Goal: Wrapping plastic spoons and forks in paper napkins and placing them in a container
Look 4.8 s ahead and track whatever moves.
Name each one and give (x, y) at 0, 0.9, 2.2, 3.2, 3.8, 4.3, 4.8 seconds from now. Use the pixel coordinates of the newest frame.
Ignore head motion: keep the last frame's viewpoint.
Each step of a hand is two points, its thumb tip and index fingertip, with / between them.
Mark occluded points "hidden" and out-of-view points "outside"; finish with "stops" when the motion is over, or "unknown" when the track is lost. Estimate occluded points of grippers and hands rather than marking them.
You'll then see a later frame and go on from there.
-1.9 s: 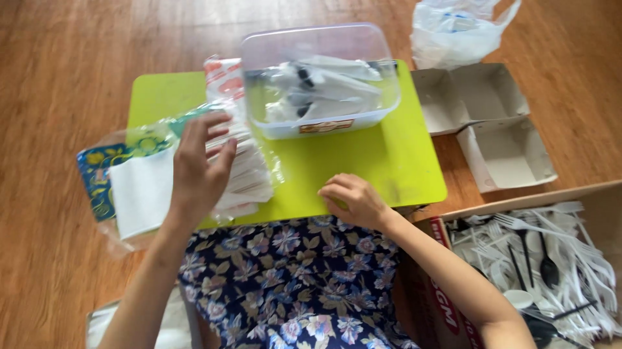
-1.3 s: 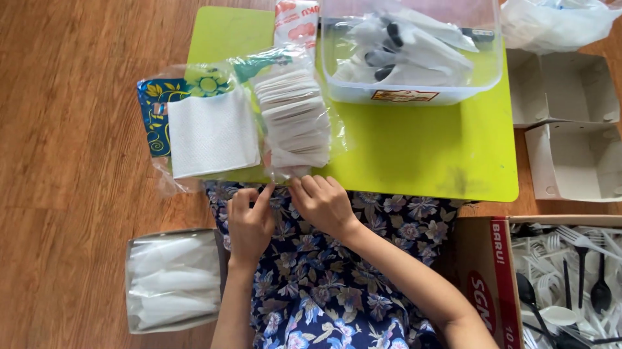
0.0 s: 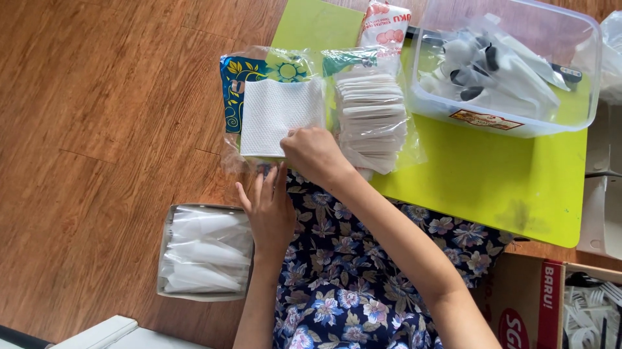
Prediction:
white paper napkin: (280, 116) (418, 188) (440, 171) stops
left hand: (282, 192)/(285, 164) (419, 190)/(428, 156) outside outside/(613, 276) (617, 300)/(572, 274) outside/(591, 281) outside/(593, 285)
right hand: (293, 150)/(293, 150) (461, 183)/(468, 171) (444, 300)/(438, 291) outside outside outside outside

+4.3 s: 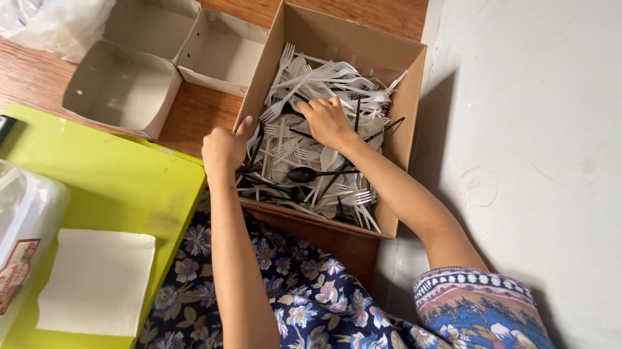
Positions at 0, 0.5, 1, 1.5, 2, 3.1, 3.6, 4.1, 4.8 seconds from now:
black plastic spoon and fork pair: hidden (292, 106) (292, 116) (293, 111) (331, 92) (245, 111) (231, 120) (243, 121) (239, 125)
left hand: (251, 119)/(234, 142) (251, 120)/(237, 143) (249, 121)/(239, 144) (243, 120)/(230, 117) (240, 124)/(219, 96) (246, 112)/(243, 127) (220, 119)/(207, 96) (219, 109)/(224, 100) (223, 113)/(224, 104)
right hand: (311, 119)/(299, 108) (308, 115)/(300, 111) (310, 130)/(307, 118) (312, 119)/(307, 113) (343, 107)/(345, 100) (255, 132)/(250, 91) (251, 128)/(238, 113) (260, 130)/(248, 124) (255, 138)/(249, 128)

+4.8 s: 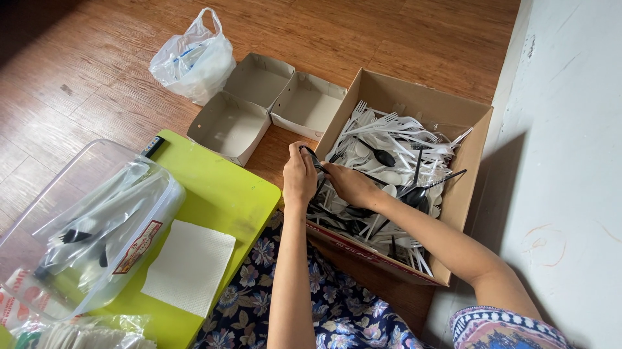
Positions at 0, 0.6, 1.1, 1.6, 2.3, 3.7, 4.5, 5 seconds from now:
black plastic spoon and fork pair: (315, 163) (319, 169) (315, 170) (159, 281) (179, 282) stops
left hand: (305, 152)/(306, 146) (304, 152)/(303, 141) (299, 156)/(299, 149) (128, 307)/(117, 301) (238, 293)/(204, 291) (240, 298)/(210, 287) (241, 297)/(207, 287) (233, 309)/(203, 292)
right hand: (326, 175)/(322, 166) (326, 184)/(324, 177) (328, 187)/(325, 175) (183, 260)/(181, 262) (192, 265)/(189, 264) (206, 267)/(185, 260) (201, 267)/(170, 266) (230, 284)/(219, 284)

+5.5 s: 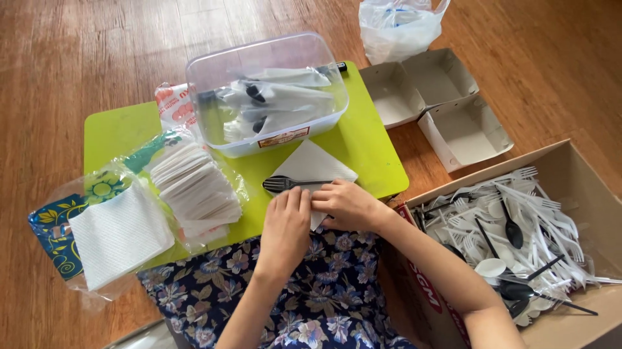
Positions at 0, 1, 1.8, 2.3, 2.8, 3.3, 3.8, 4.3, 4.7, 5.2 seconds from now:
black plastic spoon and fork pair: (294, 183) (308, 182) hidden hidden hidden hidden hidden hidden hidden hidden
left hand: (302, 220)/(306, 194) (291, 175)/(294, 185) (285, 176)/(288, 185) (287, 177)/(288, 184) (291, 179)/(292, 152) (296, 175)/(298, 176) (300, 188)/(303, 181) (298, 185)/(302, 182) (288, 192)/(300, 181) (298, 207)/(304, 187)
right hand: (322, 221)/(316, 209) (324, 221)/(315, 208) (315, 173)/(314, 170) (309, 167)/(309, 158) (310, 167)/(309, 154) (312, 165)/(312, 154) (318, 167)/(316, 163) (316, 185)/(315, 179) (322, 183)/(317, 181) (322, 189)/(318, 186)

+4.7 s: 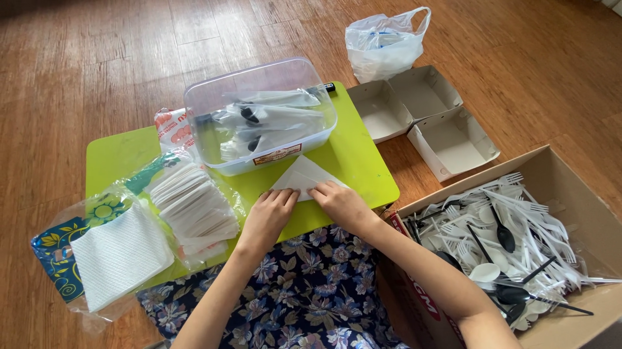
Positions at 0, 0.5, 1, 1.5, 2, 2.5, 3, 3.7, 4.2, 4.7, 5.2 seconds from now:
white paper napkin: (304, 179) (305, 186) (305, 199) (307, 204) (307, 204) (306, 204) (308, 203) (310, 202) (307, 200) (306, 204) (305, 205)
left hand: (285, 206)/(296, 195) (295, 220)/(300, 201) (303, 235)/(302, 215) (297, 236)/(301, 221) (294, 230)/(296, 221) (289, 217)/(295, 216) (287, 219)/(296, 213) (287, 223)/(295, 211) (290, 224)/(293, 209) (290, 220)/(292, 207) (284, 216)/(288, 216)
right hand: (317, 196)/(312, 194) (318, 202)/(313, 199) (324, 213)/(321, 210) (327, 214)/(323, 213) (321, 213)/(324, 213) (324, 209)/(323, 209) (323, 209)/(326, 207) (340, 203)/(325, 204) (328, 206)/(324, 204) (330, 201)/(325, 202) (332, 199)/(324, 199)

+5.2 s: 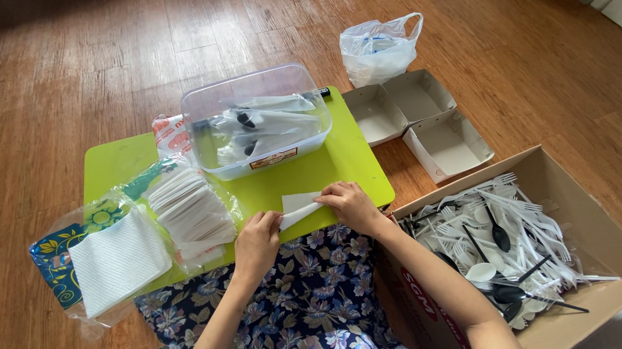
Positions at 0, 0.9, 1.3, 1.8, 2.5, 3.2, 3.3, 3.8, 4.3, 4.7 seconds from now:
white paper napkin: (300, 208) (302, 209) (301, 209) (302, 211) (301, 209) (298, 204) (296, 205) (299, 222) (296, 231) (291, 231)
left hand: (280, 219)/(283, 220) (294, 230)/(283, 215) (288, 228)/(281, 214) (285, 230)/(281, 219) (282, 217)/(275, 214) (298, 213)/(293, 200) (298, 217)/(291, 200) (292, 229)/(294, 217) (290, 238)/(293, 225) (284, 248)/(274, 201)
right hand: (327, 202)/(319, 202) (327, 200)/(319, 201) (324, 206)/(318, 201) (324, 202)/(323, 201) (323, 196)/(323, 197) (307, 210)/(304, 203) (303, 214)/(301, 203) (301, 233)/(300, 217) (302, 232)/(295, 223) (309, 238)/(304, 228)

